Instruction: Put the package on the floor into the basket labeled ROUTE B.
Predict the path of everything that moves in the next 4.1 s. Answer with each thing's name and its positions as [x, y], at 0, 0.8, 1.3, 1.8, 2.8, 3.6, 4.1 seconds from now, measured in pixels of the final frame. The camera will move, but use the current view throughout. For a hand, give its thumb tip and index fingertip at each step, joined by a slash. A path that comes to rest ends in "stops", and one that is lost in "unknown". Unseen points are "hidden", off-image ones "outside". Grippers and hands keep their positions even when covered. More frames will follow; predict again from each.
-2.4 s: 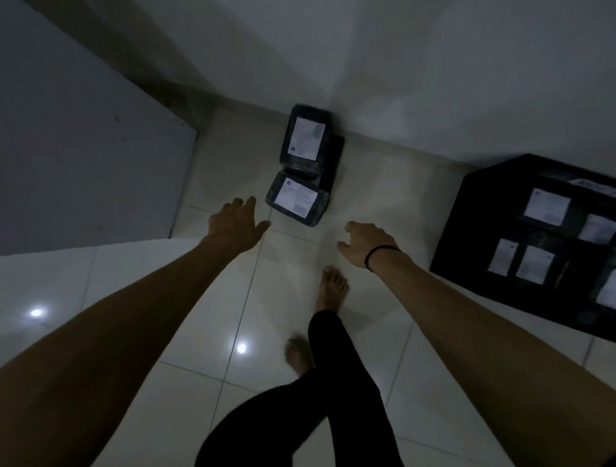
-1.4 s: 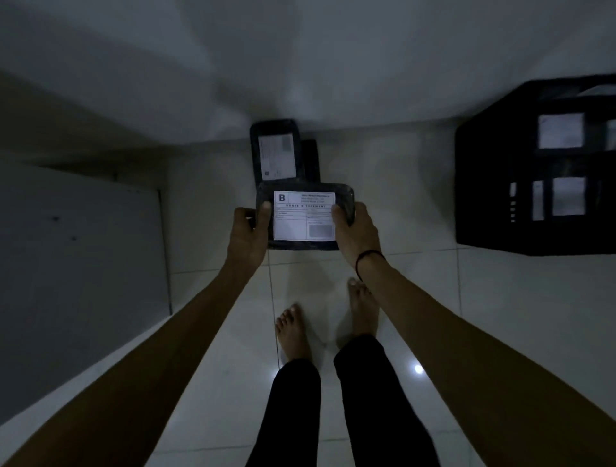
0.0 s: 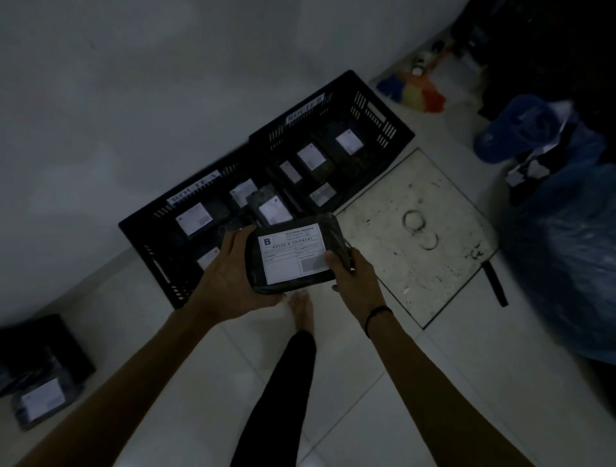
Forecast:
black wrapped package with white B label: [295, 253] [316, 136] [291, 169] [288, 163] stops
left hand: [284, 301]/[258, 229] [307, 154]/[301, 159] [297, 182]/[300, 182] [306, 174]/[298, 178] [299, 173]/[277, 161] [47, 399]/[42, 393] outside
right hand: [328, 251]/[330, 251] [330, 142]/[328, 142] [305, 165]/[300, 161] [310, 180]/[296, 170] [302, 160]/[295, 152] [116, 315]/[113, 310] outside

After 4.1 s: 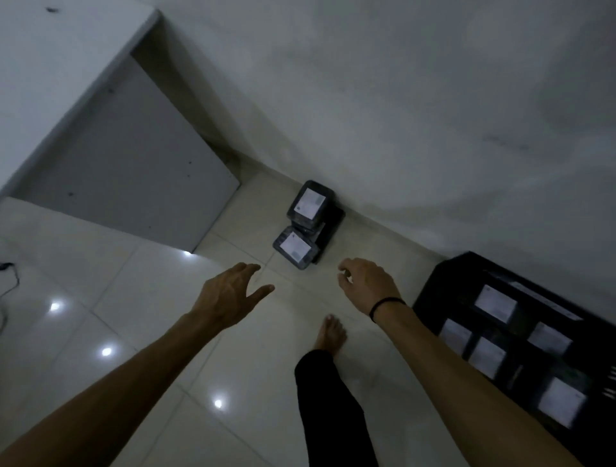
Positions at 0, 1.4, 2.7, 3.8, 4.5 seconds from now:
black wrapped package with white B label: [310, 204] [313, 193] outside outside outside
left hand: [273, 281]/[258, 260] [282, 226]/[330, 164] outside outside outside/[610, 419]
right hand: [340, 271]/[340, 264] [335, 239]/[372, 198] outside outside outside

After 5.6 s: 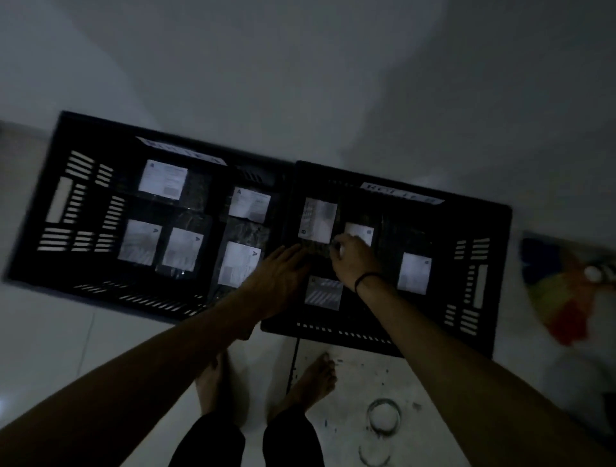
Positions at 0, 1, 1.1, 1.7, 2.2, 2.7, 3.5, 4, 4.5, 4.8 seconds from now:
black wrapped package with white B label: outside outside outside outside outside outside hidden outside [264, 443] [346, 325]
left hand: [292, 289]/[302, 257] outside outside outside outside outside unknown
right hand: [331, 249]/[332, 240] outside outside outside outside outside unknown

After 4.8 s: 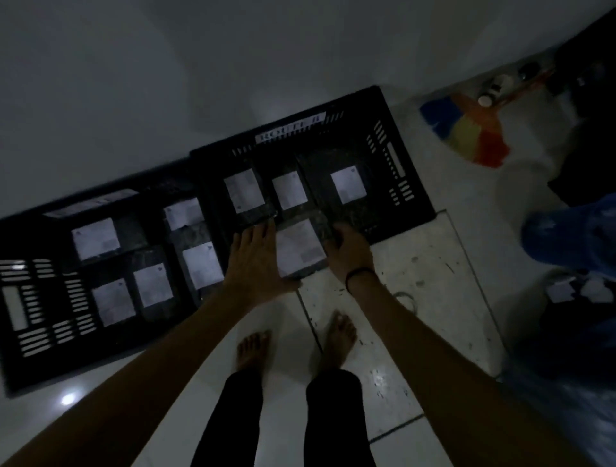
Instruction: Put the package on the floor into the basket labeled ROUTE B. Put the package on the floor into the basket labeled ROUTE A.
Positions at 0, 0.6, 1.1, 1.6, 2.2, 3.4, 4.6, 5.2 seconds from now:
left hand: [304, 282]/[273, 218] [301, 258]/[283, 222] [295, 253]/[274, 232] [287, 253]/[274, 238] [276, 255]/[257, 233] outside outside outside
right hand: [325, 236]/[331, 227] [323, 232]/[323, 227] [333, 246]/[312, 213] [332, 241]/[309, 215] [315, 243]/[307, 218] outside outside outside

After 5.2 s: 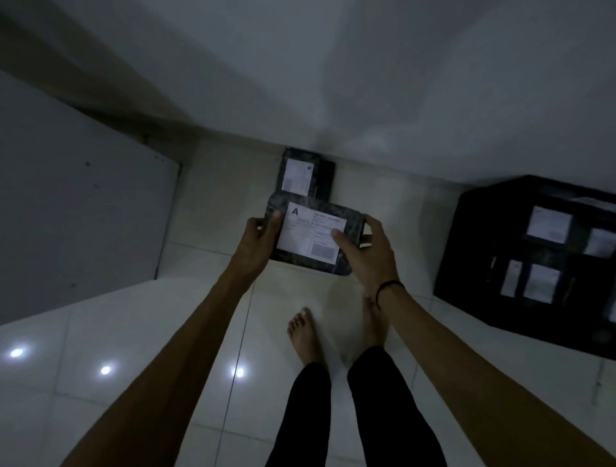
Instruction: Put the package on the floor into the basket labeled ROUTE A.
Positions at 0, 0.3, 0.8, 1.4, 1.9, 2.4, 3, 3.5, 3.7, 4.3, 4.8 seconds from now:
black wrapped package with white A label: [313, 233] [381, 238] outside outside outside outside outside outside outside stops
left hand: [287, 214]/[282, 227] [306, 260]/[299, 248] outside outside outside [603, 237]/[577, 241] [610, 256]/[610, 227] [609, 259]/[610, 226] outside [615, 284]/[599, 249] [580, 309]/[528, 261]
right hand: [337, 232]/[359, 215] [445, 246]/[448, 225] outside outside outside outside outside outside outside outside outside

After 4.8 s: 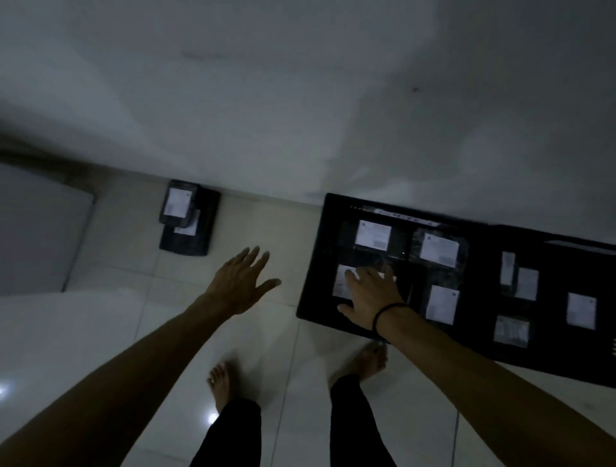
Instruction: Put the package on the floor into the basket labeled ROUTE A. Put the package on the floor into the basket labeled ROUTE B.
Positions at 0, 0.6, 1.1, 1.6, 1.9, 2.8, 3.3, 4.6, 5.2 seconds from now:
black wrapped package with white B label: [178, 203] [178, 203] [178, 203] [178, 203] [163, 210] [296, 445] outside [531, 327] [498, 318]
left hand: [271, 280]/[262, 250] [80, 316]/[86, 298] [153, 238]/[132, 221] [195, 220]/[161, 197] [174, 237]/[146, 197] [313, 421]/[328, 385] outside [524, 309]/[522, 291] [484, 326]/[506, 294]
right hand: [332, 304]/[343, 271] [148, 299]/[173, 280] [192, 251]/[203, 243] [215, 248]/[224, 241] [182, 225]/[202, 226] [356, 452]/[380, 398] outside [543, 353]/[534, 348] [499, 341]/[498, 333]

